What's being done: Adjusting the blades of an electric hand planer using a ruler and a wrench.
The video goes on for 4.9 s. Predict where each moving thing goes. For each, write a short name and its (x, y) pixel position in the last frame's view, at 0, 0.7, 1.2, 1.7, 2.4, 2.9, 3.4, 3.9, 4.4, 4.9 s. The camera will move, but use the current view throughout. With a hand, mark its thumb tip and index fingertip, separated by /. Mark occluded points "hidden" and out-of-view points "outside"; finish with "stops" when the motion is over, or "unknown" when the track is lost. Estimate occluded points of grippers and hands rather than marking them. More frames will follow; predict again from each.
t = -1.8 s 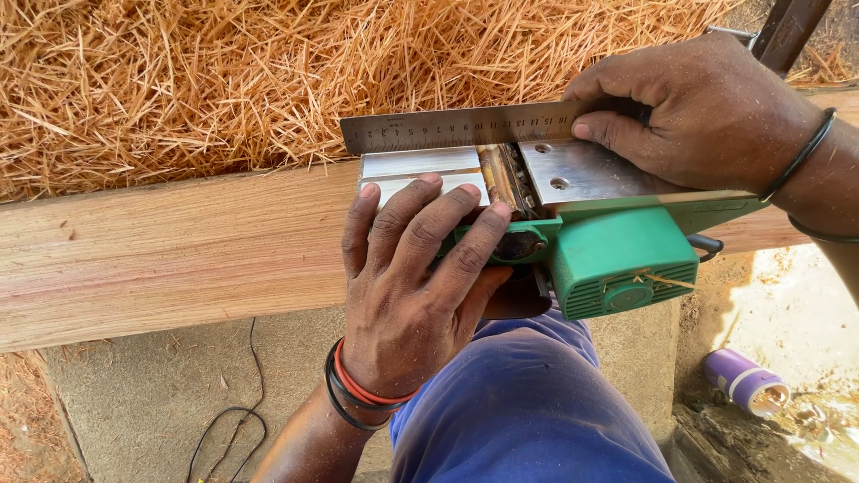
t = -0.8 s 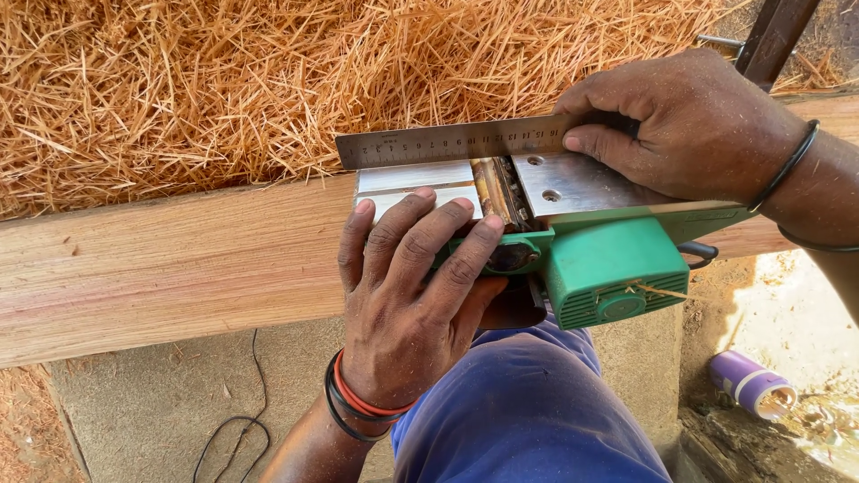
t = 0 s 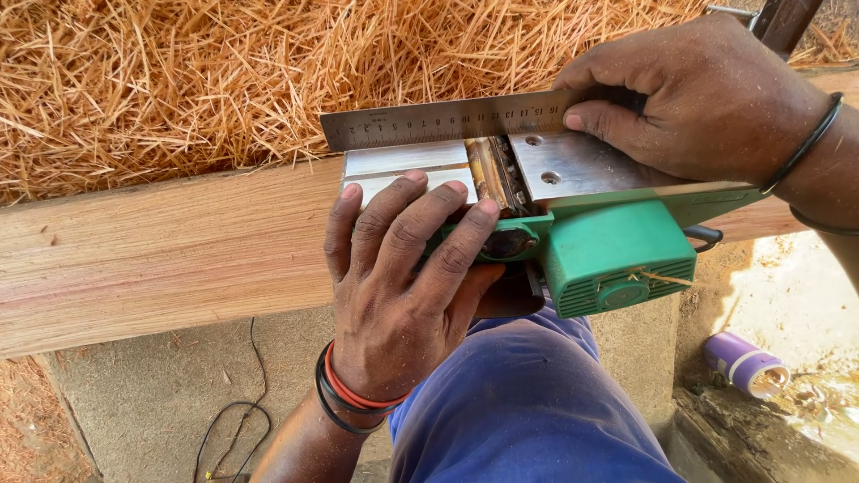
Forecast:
green electric hand planer: (566, 212) (568, 214) (567, 213) (565, 213) (564, 214) (564, 216) (557, 228) (544, 231) (556, 231) (559, 230)
left hand: (494, 269)/(492, 208) (494, 269)/(491, 206) (492, 270)/(490, 206) (492, 272)/(488, 207) (492, 272)/(489, 209) (496, 275)/(474, 186) (504, 244)/(473, 73) (472, 213)/(469, 71) (482, 225)/(465, 84) (492, 230)/(466, 90)

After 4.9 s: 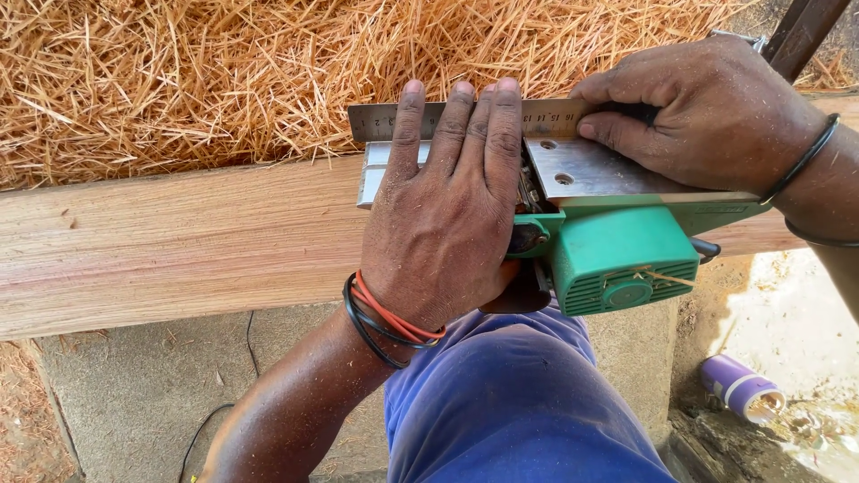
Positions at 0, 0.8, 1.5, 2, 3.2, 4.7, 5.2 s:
steel try square ruler with dark handle: (552, 117) (550, 117) (553, 117) (554, 117) (548, 109) (551, 103) (559, 165)
left hand: (512, 217)/(496, 81) (510, 202)/(499, 87) (515, 212)/(503, 89) (515, 210)/(506, 91) (501, 254)/(499, 198) (499, 263)/(491, 201) (502, 264)/(482, 202)
right hand: (594, 136)/(587, 99) (595, 136)/(581, 103) (592, 135)/(577, 106) (597, 135)/(582, 105) (591, 125)/(579, 94) (594, 125)/(586, 90) (611, 188)/(597, 150)

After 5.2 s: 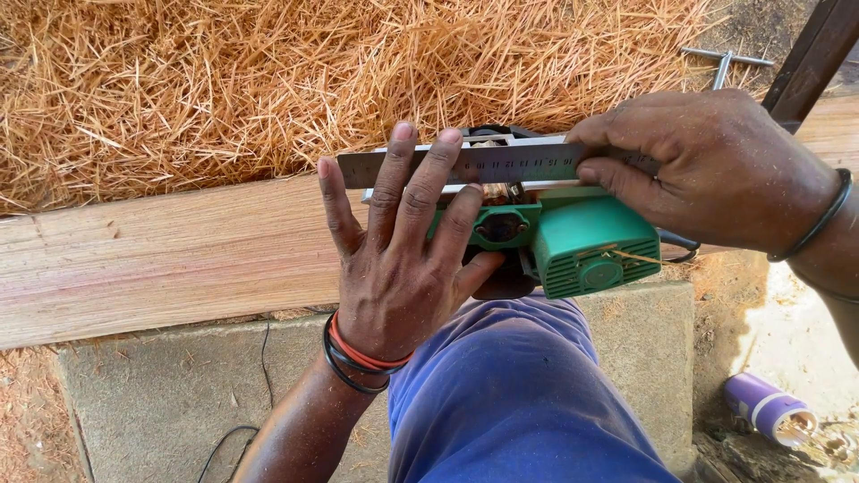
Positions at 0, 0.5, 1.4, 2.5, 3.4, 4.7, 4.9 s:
green electric hand planer: (548, 215) (548, 216) (547, 215) (543, 215) (526, 214) stops
left hand: (492, 255)/(470, 196) (494, 254)/(472, 199) (494, 251)/(473, 193) (494, 248)/(475, 203) (474, 236)/(471, 200) stops

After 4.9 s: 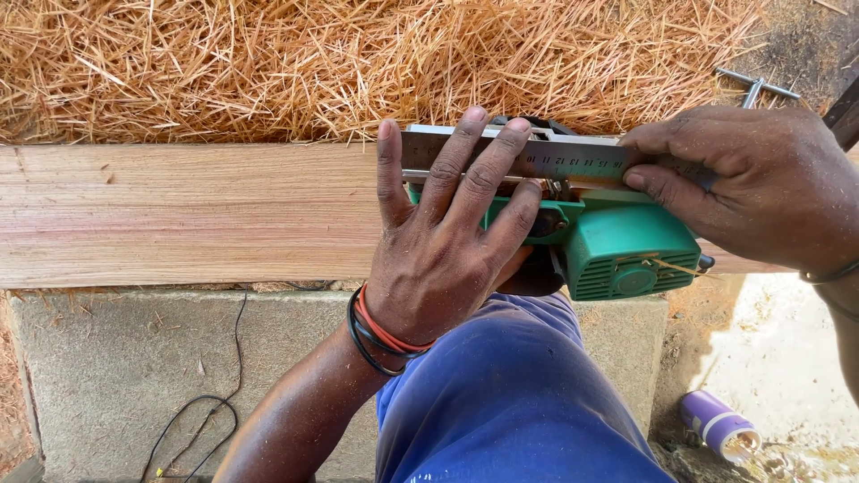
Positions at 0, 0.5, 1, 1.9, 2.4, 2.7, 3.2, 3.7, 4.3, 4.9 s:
left hand: (520, 232)/(529, 195) (522, 229)/(524, 201) (531, 246)/(539, 196) (526, 239)/(539, 195) (526, 240)/(537, 194) (526, 244)/(538, 194) (522, 237)/(533, 198) stops

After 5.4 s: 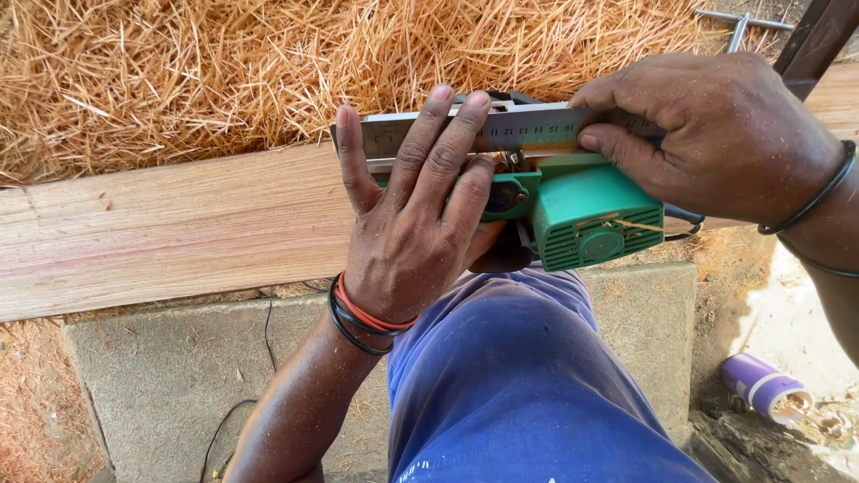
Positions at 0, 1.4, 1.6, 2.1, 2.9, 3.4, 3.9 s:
left hand: (483, 200)/(480, 170) (487, 205)/(479, 181) (484, 195)/(483, 176) (488, 196)/(473, 192) (485, 201)/(481, 190) (484, 198)/(477, 186) (498, 210)/(479, 189)

